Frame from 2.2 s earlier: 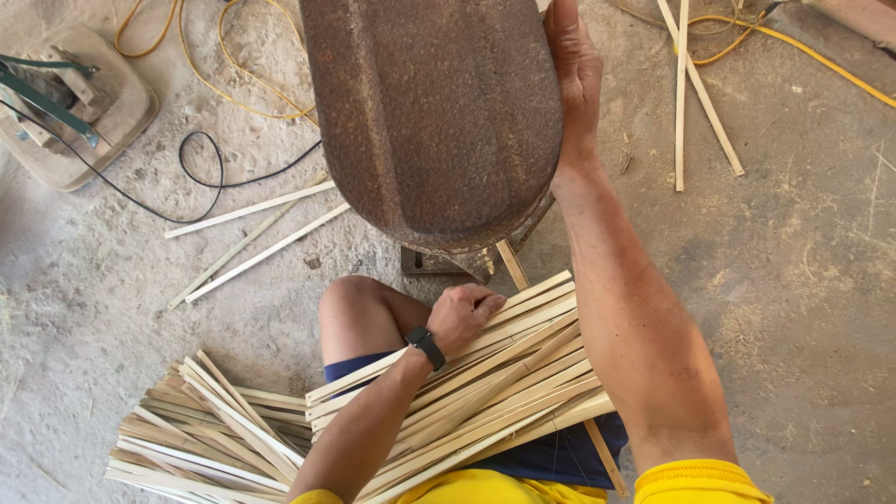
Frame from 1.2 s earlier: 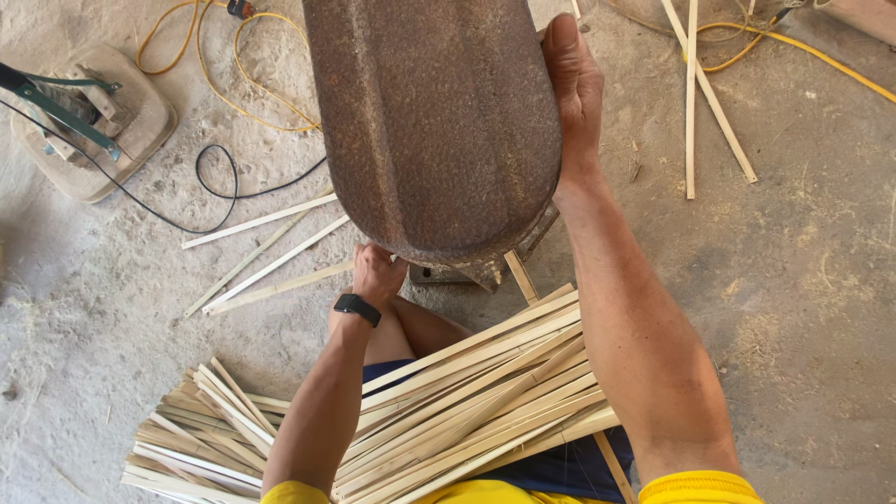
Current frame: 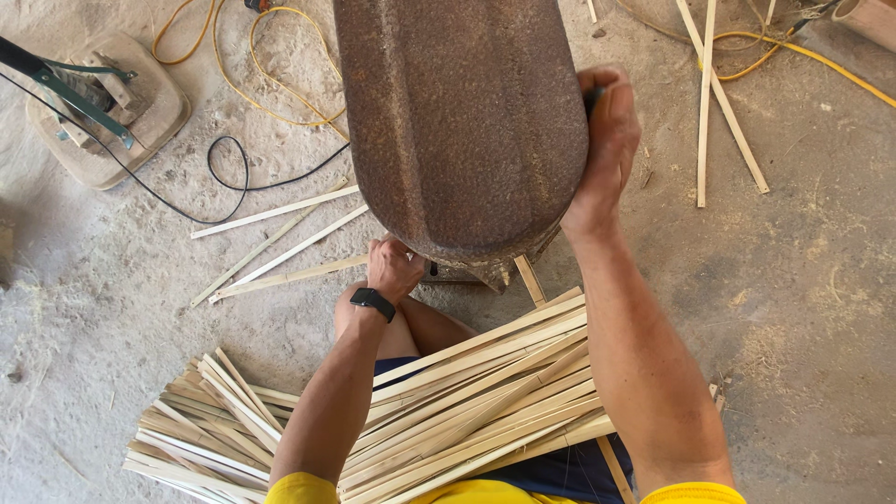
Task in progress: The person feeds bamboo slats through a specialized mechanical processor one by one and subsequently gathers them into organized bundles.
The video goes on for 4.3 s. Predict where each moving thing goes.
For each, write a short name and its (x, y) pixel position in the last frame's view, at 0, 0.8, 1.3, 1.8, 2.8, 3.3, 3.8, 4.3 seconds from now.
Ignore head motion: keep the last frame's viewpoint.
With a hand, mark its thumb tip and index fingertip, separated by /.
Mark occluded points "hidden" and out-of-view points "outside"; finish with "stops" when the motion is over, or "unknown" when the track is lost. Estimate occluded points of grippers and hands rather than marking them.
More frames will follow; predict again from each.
pale bamboo slat: (333, 266) (332, 265) (333, 265) (273, 252) (277, 241) stops
pale bamboo slat: hidden hidden hidden hidden (317, 277) (336, 266) stops
machine lever with black knob: (594, 98) (601, 163) (604, 192) (577, 46) (570, 39) (575, 39) (585, 67) (609, 142)
left hand: (415, 254)/(406, 258) (415, 254)/(404, 256) (413, 253)/(403, 260) (379, 236)/(372, 220) (413, 259)/(414, 258) (409, 253)/(400, 256) stops
right hand: (609, 111)/(570, 104) (626, 161)/(590, 153) (622, 191)/(592, 176) (583, 32)/(529, 46) (572, 32)/(520, 31) (578, 36)/(529, 30) (600, 71)/(547, 88) (631, 149)/(588, 126)

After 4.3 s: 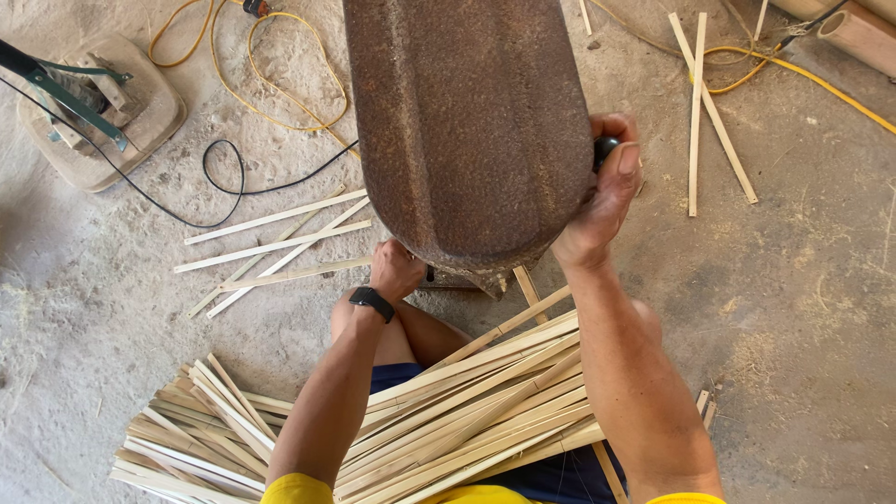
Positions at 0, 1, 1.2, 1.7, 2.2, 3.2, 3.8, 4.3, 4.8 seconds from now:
pale bamboo slat: (333, 267) (330, 266) (329, 269) (274, 249) stops
pale bamboo slat: (461, 354) (461, 354) (461, 354) (461, 354) (395, 334) (327, 273) stops
machine lever with black knob: (605, 151) (600, 189) (577, 65) (585, 58) (578, 59) (580, 70) (601, 143) (603, 185) (570, 53)
left hand: (412, 258)/(403, 262) (417, 263)/(404, 261) (414, 262)/(405, 261) (428, 267)/(432, 263) (480, 285)/(487, 283) (407, 260)/(401, 275) (414, 255)/(407, 266) (409, 260)/(403, 271) (414, 254)/(411, 261)
right hand: (626, 159)/(584, 136) (614, 189)/(583, 182) (589, 42)/(561, 92) (590, 47)/(532, 61) (587, 52)/(528, 66) (596, 66)/(543, 97) (624, 148)/(580, 128) (620, 189)/(592, 174) (579, 29)/(545, 74)

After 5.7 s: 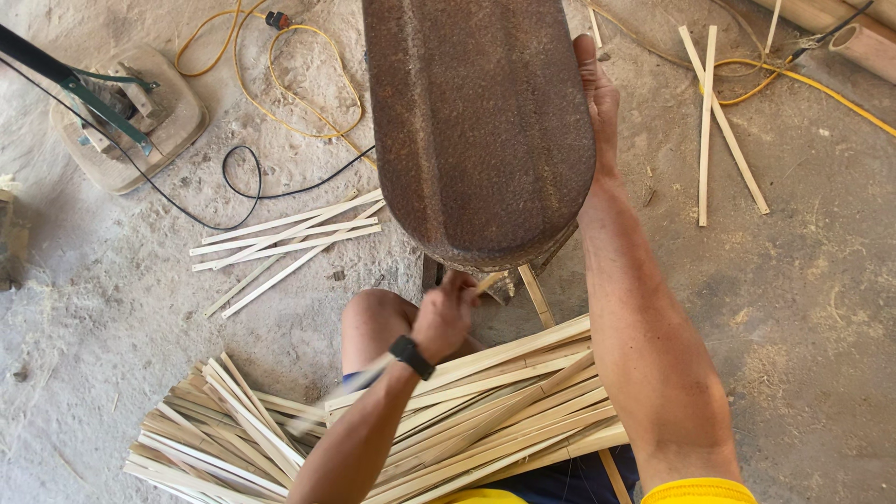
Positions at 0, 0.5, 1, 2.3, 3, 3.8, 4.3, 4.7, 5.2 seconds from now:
greenish bamboo slat: (396, 354) (331, 280) (334, 277) (334, 279) (312, 235) (307, 241) stops
pale bamboo slat: hidden hidden hidden hidden hidden (393, 317) (336, 278) (342, 272) (342, 272)
machine lever with black knob: (581, 64) (582, 65) (592, 82) (610, 204) (592, 69) (583, 71) (582, 72) (592, 77) (613, 146)
left hand: (468, 288)/(472, 287) (427, 258)/(426, 252) (428, 257)/(429, 251) (424, 255)/(427, 254) (395, 240)/(384, 226) (467, 286)/(477, 281) (421, 269)/(424, 263) (427, 261)/(431, 256) (431, 258)/(433, 258)
right hand: (579, 55)/(535, 66) (581, 56)/(540, 66) (605, 94)/(559, 106) (637, 214)/(607, 191) (600, 59)/(553, 99) (587, 67)/(538, 93) (590, 66)/(535, 78) (609, 80)/(560, 117) (604, 154)/(588, 138)

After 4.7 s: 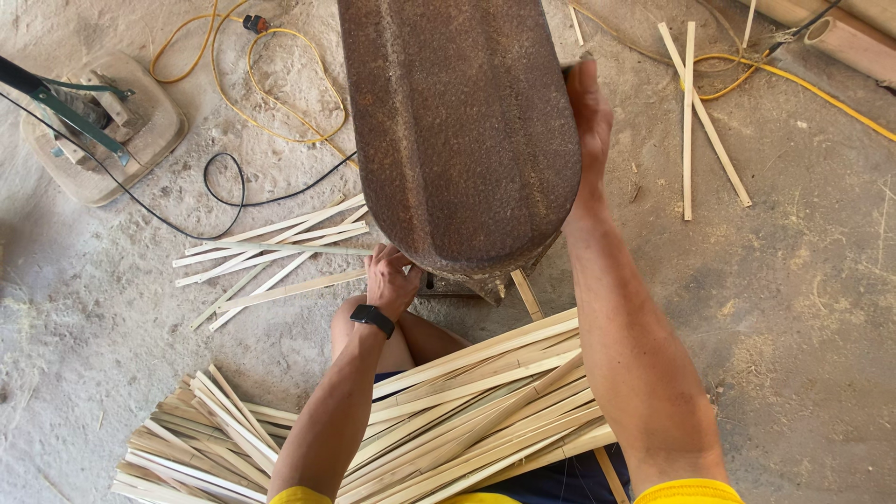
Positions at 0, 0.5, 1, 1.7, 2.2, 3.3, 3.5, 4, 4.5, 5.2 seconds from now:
pale bamboo slat: (330, 280) (330, 280) (330, 280) (331, 279) (293, 220) stops
pale bamboo slat: hidden hidden hidden hidden (450, 364) (333, 279) (333, 279) (332, 279) (334, 279) (290, 280)
machine lever with black knob: (573, 78) (596, 148) (599, 186) (570, 66) (564, 69) (569, 75) (587, 115) (598, 181) (576, 92) (581, 80)
left hand: (416, 265)/(420, 259) (421, 262)/(422, 261) (417, 264)/(418, 262) (422, 260)/(418, 256) (514, 335)/(512, 334) (420, 263)/(420, 261) (421, 264)/(421, 262) (422, 265)/(419, 264) (420, 265)/(418, 266) (507, 343)/(504, 341)
right hand: (590, 81)/(543, 119) (587, 156)/(571, 140) (620, 192)/(582, 178) (577, 57)/(542, 105) (570, 61)/(513, 83) (579, 74)/(531, 105) (556, 134)/(555, 128) (616, 188)/(579, 172) (579, 92)/(555, 117) (584, 67)/(531, 92)

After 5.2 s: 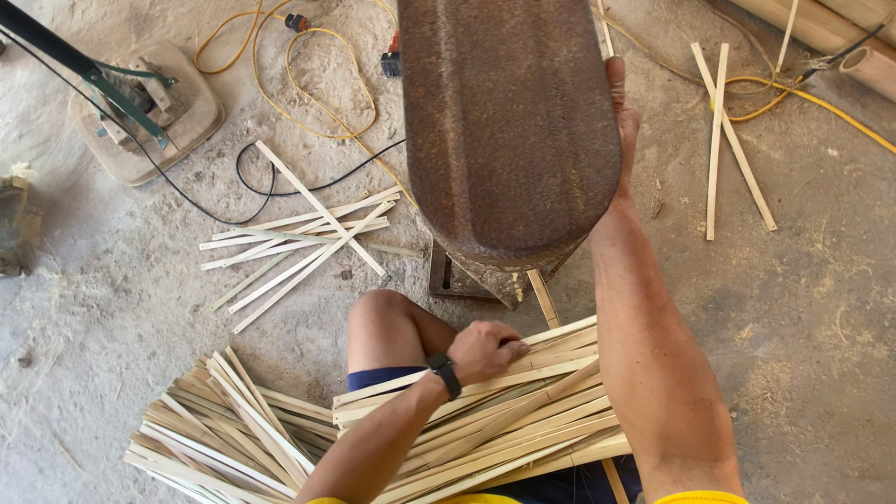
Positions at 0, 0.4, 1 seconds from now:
pale bamboo slat: (465, 361) (398, 303) (362, 269)
left hand: (521, 343)/(519, 341) (462, 291)/(469, 284) (434, 261)/(431, 256)

